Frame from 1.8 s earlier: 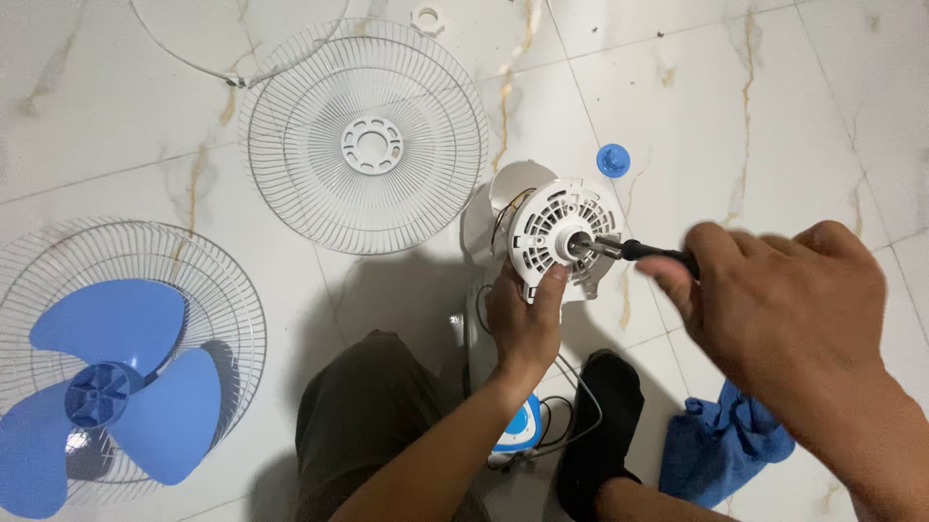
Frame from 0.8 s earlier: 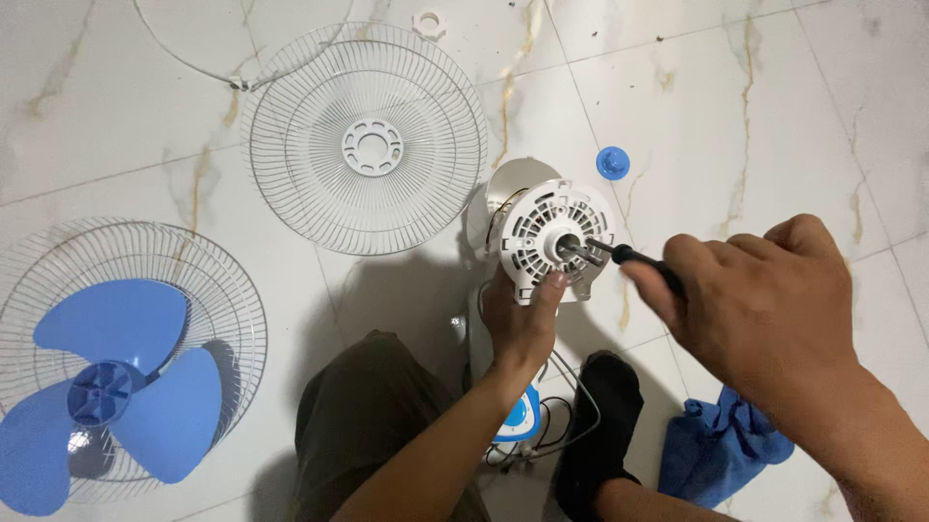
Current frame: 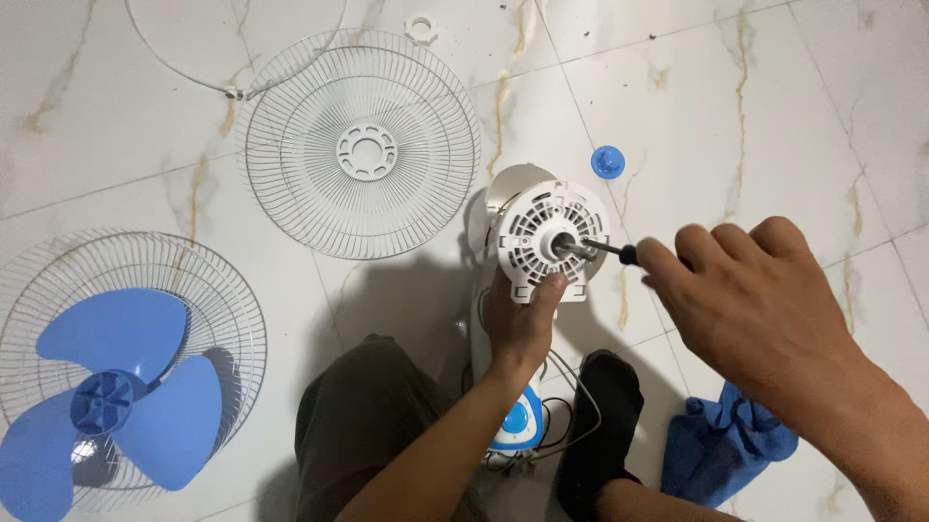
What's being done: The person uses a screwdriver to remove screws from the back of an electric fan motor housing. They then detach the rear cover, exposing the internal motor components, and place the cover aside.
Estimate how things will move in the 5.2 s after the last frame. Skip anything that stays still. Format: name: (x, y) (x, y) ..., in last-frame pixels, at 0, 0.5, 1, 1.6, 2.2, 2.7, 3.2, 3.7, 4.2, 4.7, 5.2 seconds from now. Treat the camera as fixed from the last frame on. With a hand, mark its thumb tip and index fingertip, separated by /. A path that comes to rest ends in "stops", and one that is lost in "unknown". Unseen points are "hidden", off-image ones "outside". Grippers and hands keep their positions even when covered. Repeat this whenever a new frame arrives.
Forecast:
black-handled screwdriver: (629, 255) (621, 268) (697, 196) (528, 6) (563, 44) (576, 157) (559, 188) (562, 194) (572, 175) (612, 161) (600, 179)
white fan body with motor housing: (534, 281) (532, 292) (519, 270) (500, 214) (504, 208) (524, 244) (524, 251) (527, 253) (527, 253) (521, 249) (520, 249)
left hand: (559, 276)/(542, 252) (590, 296)/(551, 255) (565, 274)/(541, 241) (534, 214)/(525, 201) (535, 219)/(523, 209) (563, 253)/(538, 220) (567, 260)/(542, 228) (568, 262)/(545, 231) (567, 262)/(549, 235) (556, 256)/(543, 228) (558, 250)/(538, 223)
right hand: (651, 282)/(659, 254) (635, 297)/(664, 303) (720, 230)/(737, 218) (512, 22)/(520, 23) (544, 57)/(547, 68) (557, 177)/(555, 175) (572, 195)/(553, 178) (577, 199)/(559, 184) (575, 194)/(556, 176) (620, 179)/(607, 154) (619, 191)/(612, 170)

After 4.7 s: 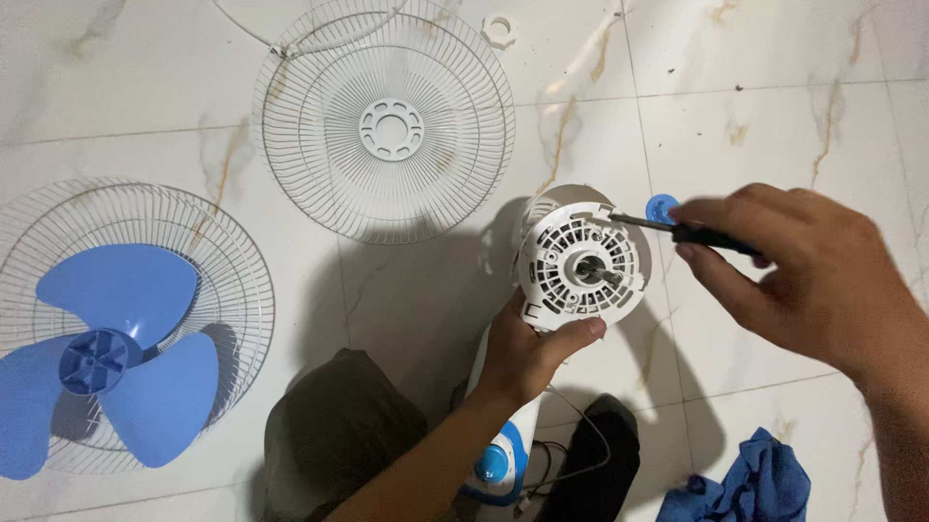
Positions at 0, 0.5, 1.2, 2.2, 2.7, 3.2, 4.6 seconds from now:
black-handled screwdriver: (687, 233) (667, 251) (624, 240) (631, 232) (628, 228) (675, 224) (655, 234)
right hand: (692, 256)/(682, 223) (687, 270)/(684, 244) (626, 254)/(616, 230) (616, 251)/(614, 245) (613, 252)/(616, 245) (667, 247)/(666, 214) (674, 251)/(683, 222)

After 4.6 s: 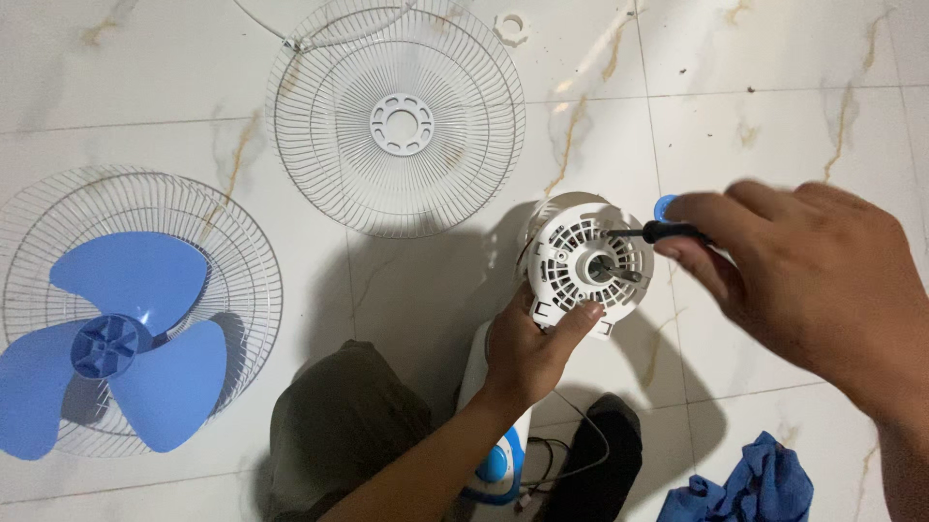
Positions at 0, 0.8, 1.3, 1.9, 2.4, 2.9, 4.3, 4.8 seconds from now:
black-handled screwdriver: (663, 232) (672, 226) (671, 230) (665, 241) (670, 241) (663, 241) (676, 241) (785, 237)
left hand: (591, 307)/(582, 283) (592, 306)/(582, 282) (588, 311)/(574, 282) (596, 314)/(584, 286) (596, 316)/(584, 295) (592, 314)/(583, 296) (611, 357)/(586, 294) (606, 359)/(590, 297)
right hand: (682, 249)/(692, 220) (677, 233)/(708, 199) (715, 251)/(755, 254) (684, 263)/(729, 232) (702, 271)/(724, 253) (694, 265)/(680, 236) (670, 256)/(680, 214) (741, 251)/(755, 215)

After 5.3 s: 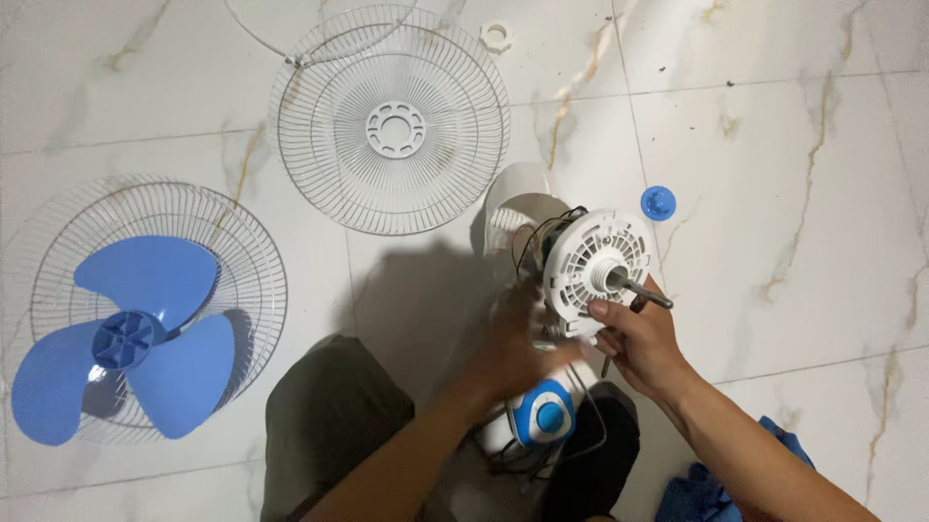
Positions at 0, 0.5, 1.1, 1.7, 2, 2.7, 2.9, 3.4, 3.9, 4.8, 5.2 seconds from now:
black-handled screwdriver: (634, 306) (642, 315) (594, 316) (628, 275) (631, 286) (593, 293) (593, 292) (590, 295) (600, 279) (590, 290) (598, 293)
white fan body with motor housing: (569, 309) (568, 315) (528, 331) stops
left hand: (583, 357)/(557, 284) (498, 262)/(504, 256) (466, 234)/(521, 242) (469, 230)/(528, 237) (472, 234)/(527, 239) (474, 234)/(511, 242) (475, 236)/(509, 243) (477, 238)/(510, 252) (482, 238)/(504, 250) (480, 236)/(509, 263) (489, 243)/(509, 264)
right hand: (597, 306)/(606, 277) (604, 322)/(608, 285) (562, 342)/(566, 276) (591, 265)/(579, 258) (641, 279)/(633, 271) (597, 290)/(593, 280) (598, 291)/(594, 280) (595, 297)/(588, 283) (618, 291)/(610, 269) (592, 306)/(584, 281) (601, 313)/(593, 286)

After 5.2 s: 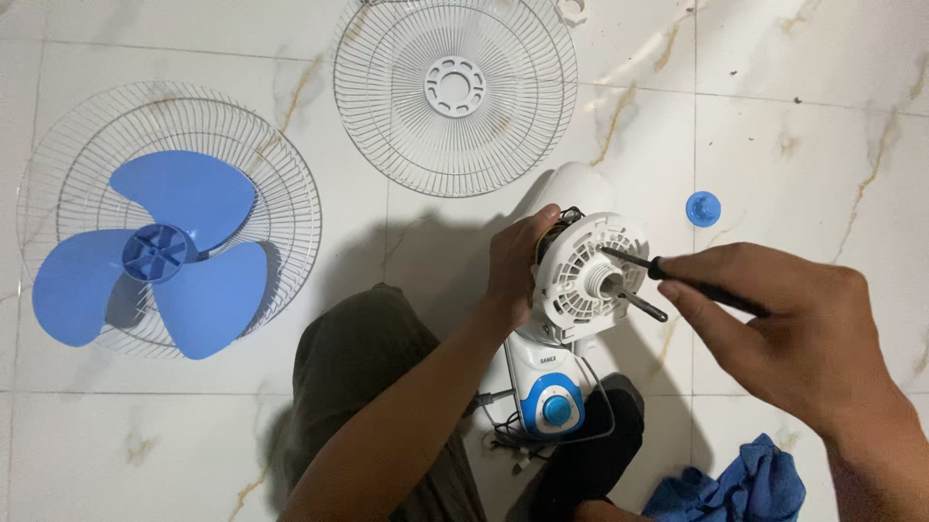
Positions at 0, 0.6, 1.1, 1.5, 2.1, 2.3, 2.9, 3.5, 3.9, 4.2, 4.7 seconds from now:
black-handled screwdriver: (675, 276) (667, 265) (649, 265) (669, 274) (678, 264) (675, 259) (678, 259) (657, 265) (639, 260) (639, 267) (654, 267)
left hand: (549, 212)/(562, 237) (549, 214)/(566, 236) (553, 213)/(568, 230) (554, 213)/(570, 238) (550, 211)/(567, 234) (550, 208)/(564, 235) (549, 215)/(559, 231) (552, 222)/(550, 204) (542, 210)/(576, 223) (560, 232)/(562, 206) (538, 203)/(566, 219)
right hand: (675, 295)/(671, 267) (674, 287)/(674, 255) (668, 295)/(657, 287) (668, 296)/(668, 272) (704, 288)/(737, 280) (683, 282)/(712, 240) (698, 280)/(714, 263) (685, 305)/(650, 272) (670, 297)/(659, 265) (662, 304)/(655, 282) (673, 306)/(680, 271)

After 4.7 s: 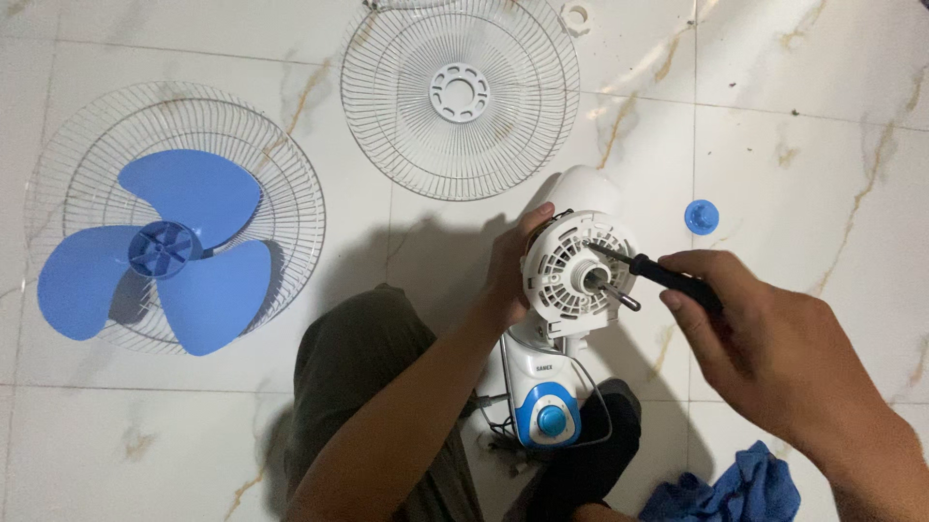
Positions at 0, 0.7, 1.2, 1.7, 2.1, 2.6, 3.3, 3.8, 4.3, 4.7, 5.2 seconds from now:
black-handled screwdriver: (656, 273) (660, 265) (660, 276) (643, 278) (644, 276) (658, 262) (656, 263) (668, 253) (667, 260) stops
left hand: (542, 209)/(569, 225) (545, 212)/(561, 228) (560, 220)/(576, 237) (555, 250)/(575, 226) (555, 240)/(576, 223) (565, 239)/(573, 236) (566, 238)/(573, 236) (572, 241)/(577, 236) (574, 248)/(579, 237) (580, 249)/(583, 230) (583, 251)/(590, 232)
right hand: (674, 311)/(681, 277) (671, 286)/(673, 259) (681, 306)/(664, 272) (656, 307)/(645, 270) (630, 304)/(663, 261) (667, 281)/(719, 288) (662, 274)/(706, 264) (705, 281)/(743, 278) (702, 283)/(716, 275) (689, 279)/(701, 270) (699, 283)/(708, 284)

